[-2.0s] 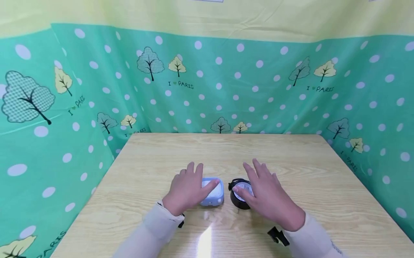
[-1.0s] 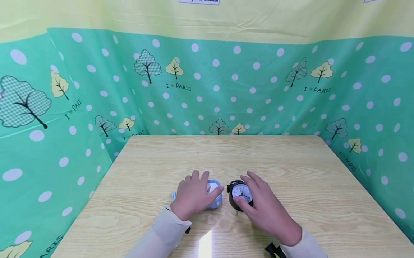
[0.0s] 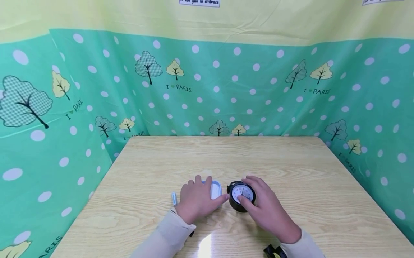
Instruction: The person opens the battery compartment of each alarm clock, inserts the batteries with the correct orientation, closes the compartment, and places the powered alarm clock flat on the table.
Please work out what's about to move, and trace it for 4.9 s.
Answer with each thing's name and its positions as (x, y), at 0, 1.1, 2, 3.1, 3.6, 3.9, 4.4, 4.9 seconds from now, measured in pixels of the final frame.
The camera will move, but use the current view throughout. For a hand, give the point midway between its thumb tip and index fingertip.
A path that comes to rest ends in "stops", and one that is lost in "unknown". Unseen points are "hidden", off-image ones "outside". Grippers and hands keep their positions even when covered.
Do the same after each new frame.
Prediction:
left hand: (216, 189) (212, 189) (212, 190) (214, 190) (212, 194) (210, 196) (207, 199) (208, 202)

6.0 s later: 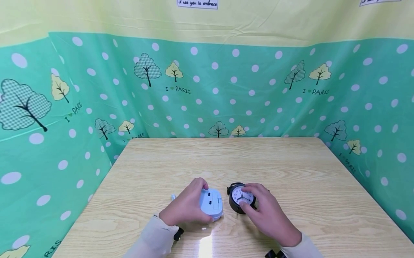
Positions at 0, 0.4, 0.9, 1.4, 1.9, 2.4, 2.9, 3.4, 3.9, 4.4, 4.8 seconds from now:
right hand: (239, 197) (239, 198) (239, 198) (238, 200) (233, 203) (226, 204) (218, 204) (216, 203) (214, 205) stops

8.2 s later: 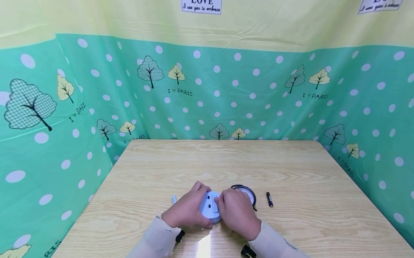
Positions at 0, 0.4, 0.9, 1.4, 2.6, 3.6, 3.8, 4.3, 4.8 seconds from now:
light blue battery cover: (215, 205) (215, 205) (215, 205) (216, 204) (221, 208) (225, 213) (225, 215) (226, 220) (228, 223)
right hand: (216, 204) (216, 204) (216, 204) (217, 204) (222, 206) (225, 213) (226, 215) (227, 220) (228, 223)

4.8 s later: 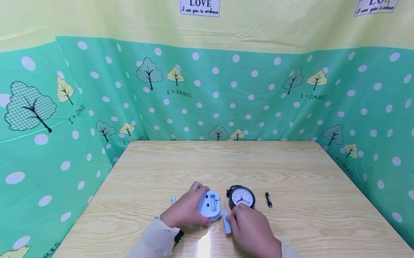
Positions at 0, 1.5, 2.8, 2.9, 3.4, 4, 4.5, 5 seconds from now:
light blue battery cover: (227, 223) (228, 231) (228, 234) stops
right hand: (228, 223) (228, 232) (227, 233) (227, 231) (223, 222) (215, 211) (212, 207) (210, 207)

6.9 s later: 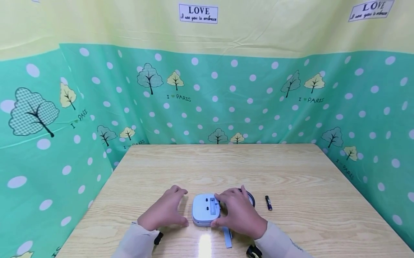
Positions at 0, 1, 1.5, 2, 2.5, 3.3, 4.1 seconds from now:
white and blue battery: hidden (168, 209) (168, 209) (168, 208) (170, 206) (173, 201) (175, 197)
left hand: (185, 210) (166, 213) (169, 215) (169, 214) (169, 212) (174, 205) (178, 201)

